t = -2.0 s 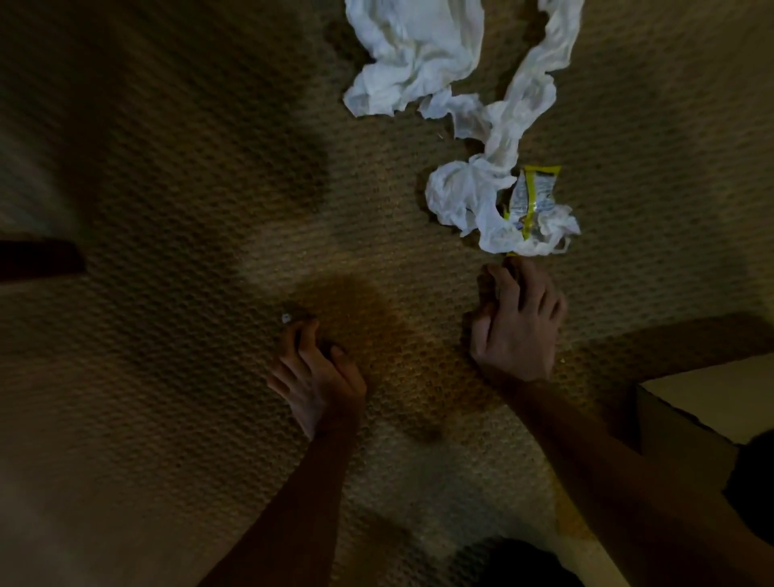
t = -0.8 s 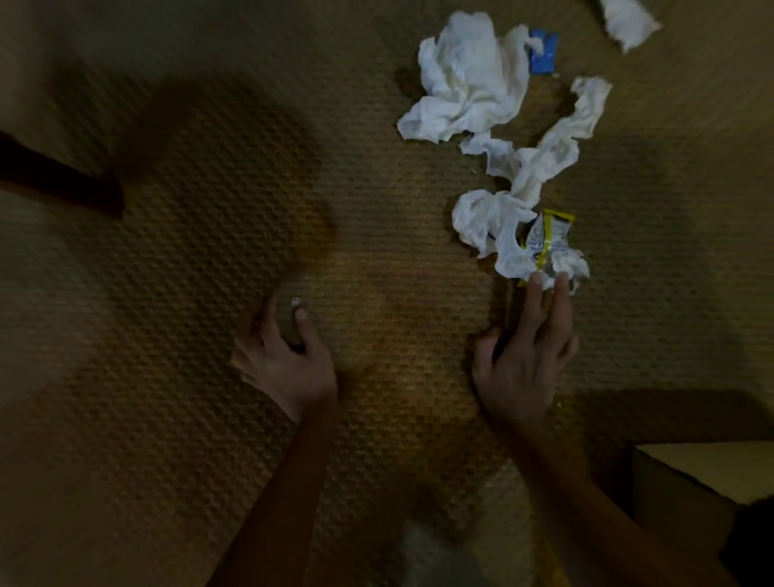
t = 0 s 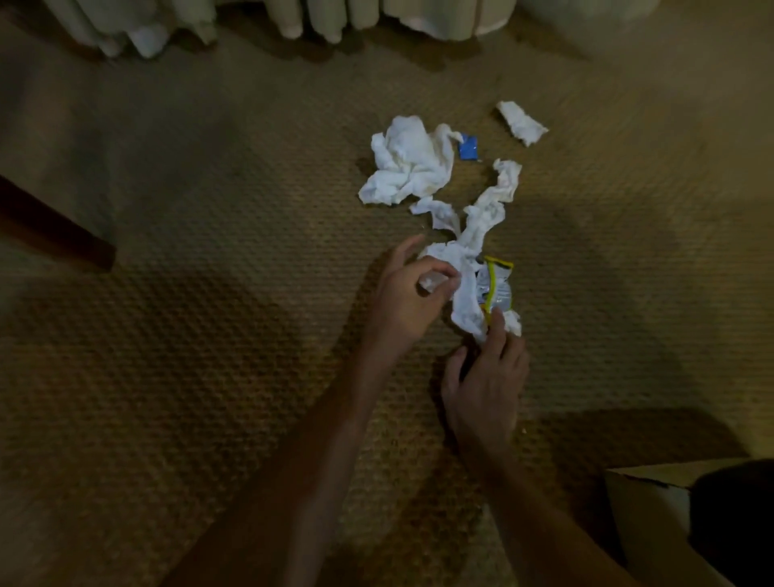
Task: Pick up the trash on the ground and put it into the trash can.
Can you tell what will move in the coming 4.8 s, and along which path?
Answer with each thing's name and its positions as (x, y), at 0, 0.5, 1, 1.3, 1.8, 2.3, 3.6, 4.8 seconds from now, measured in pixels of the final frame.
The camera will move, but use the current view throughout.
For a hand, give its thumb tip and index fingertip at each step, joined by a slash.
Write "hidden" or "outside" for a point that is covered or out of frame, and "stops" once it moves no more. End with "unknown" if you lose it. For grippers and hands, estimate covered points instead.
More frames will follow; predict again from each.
long twisted white tissue: (466, 248) (423, 262) (383, 277) (376, 282) (364, 285) (356, 296) (353, 369) (641, 408)
yellow and silver wrapper: (495, 284) (495, 284) (471, 310) (454, 329) (455, 351) (455, 339) hidden outside
left hand: (456, 280)/(455, 278) (393, 275)/(391, 268) (368, 307)/(362, 293) (375, 309)/(350, 307) (343, 318)/(351, 282) (356, 306)/(340, 304) (368, 372)/(354, 344) (661, 321)/(703, 320)
right hand: (462, 348)/(498, 311) (463, 355)/(506, 301) (461, 354)/(486, 314) (453, 352)/(469, 336) (455, 366)/(458, 320) (453, 346)/(462, 339) (451, 358)/(458, 338) outside

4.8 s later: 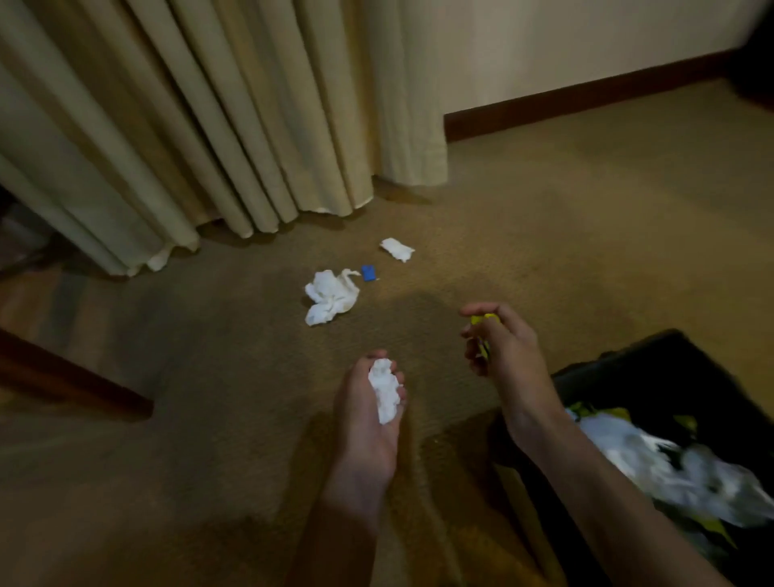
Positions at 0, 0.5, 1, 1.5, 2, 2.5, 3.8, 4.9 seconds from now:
long twisted white tissue: (385, 390) (652, 419) (648, 460) (630, 481) hidden hidden hidden hidden
yellow and silver wrapper: (484, 333) (600, 391) (733, 457) hidden hidden hidden hidden hidden
large crumpled white tissue: (331, 295) (331, 295) (331, 295) (331, 295) (331, 295) (331, 295) (305, 310) (306, 315)
left hand: (385, 358)/(392, 355) (656, 406)/(624, 372) (638, 453)/(643, 419) (575, 397)/(562, 338) (329, 372)/(312, 343) (312, 398)/(303, 383) (309, 328)/(297, 311) (311, 329)/(298, 316)
right hand: (480, 319)/(461, 310) (663, 458)/(664, 396) (752, 451)/(734, 426) (725, 422)/(701, 406) (401, 338)/(400, 310) (377, 356)/(382, 334) (370, 353)/(377, 328) (380, 251)/(391, 243)

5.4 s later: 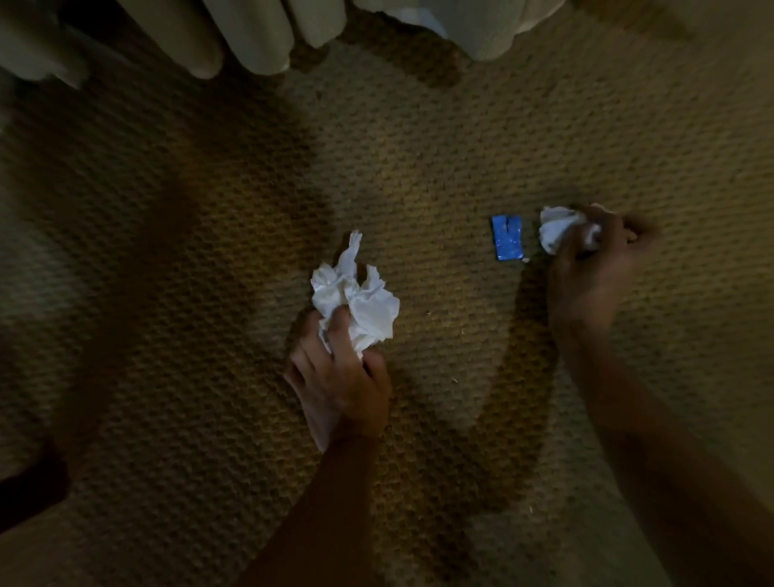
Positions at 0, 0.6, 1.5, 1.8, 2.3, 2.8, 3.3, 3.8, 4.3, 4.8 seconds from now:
large crumpled white tissue: (357, 303) (357, 302) (357, 302) (357, 302) (357, 300) (360, 296) (351, 337) (373, 505) outside hidden
small white tissue piece: (568, 230) (542, 268) hidden hidden hidden hidden hidden hidden hidden hidden
left hand: (370, 349)/(339, 311) (370, 351)/(340, 313) (369, 353)/(341, 314) (370, 350)/(341, 312) (368, 345)/(342, 308) (370, 347)/(341, 316) (357, 379)/(323, 358) (377, 555)/(349, 509) outside unknown
right hand: (582, 224)/(587, 210) (544, 284)/(544, 258) (562, 271)/(537, 263) (500, 245)/(515, 219) (511, 331)/(497, 333) (473, 463)/(479, 477) (463, 459)/(472, 459) (468, 462)/(464, 459) outside unknown

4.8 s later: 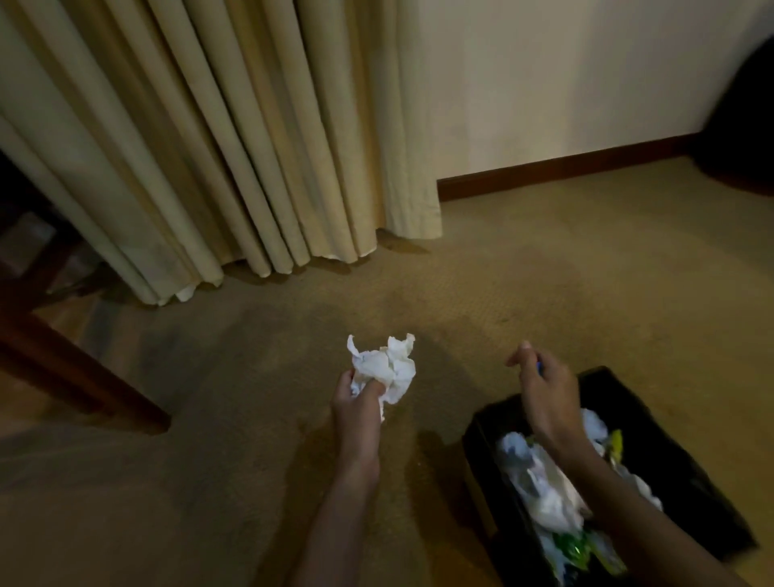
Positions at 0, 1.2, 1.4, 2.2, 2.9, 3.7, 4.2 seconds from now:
large crumpled white tissue: (383, 368) (551, 463) stops
small blue wrapper: (538, 363) (597, 466) stops
trash can with black liner: (599, 484) (528, 457) (523, 455) (540, 473) (512, 472) (524, 504) (530, 488)
left hand: (382, 381)/(374, 357) (552, 528)/(497, 453) (543, 529)/(498, 452) (534, 522)/(488, 456) (525, 514)/(486, 449) (523, 525)/(485, 456) (547, 500)/(486, 447)
right hand: (525, 342)/(506, 362) (649, 482)/(670, 423) (645, 482)/(662, 424) (656, 487)/(663, 418) (661, 482)/(671, 418) (665, 497)/(662, 425) (665, 473)/(666, 416)

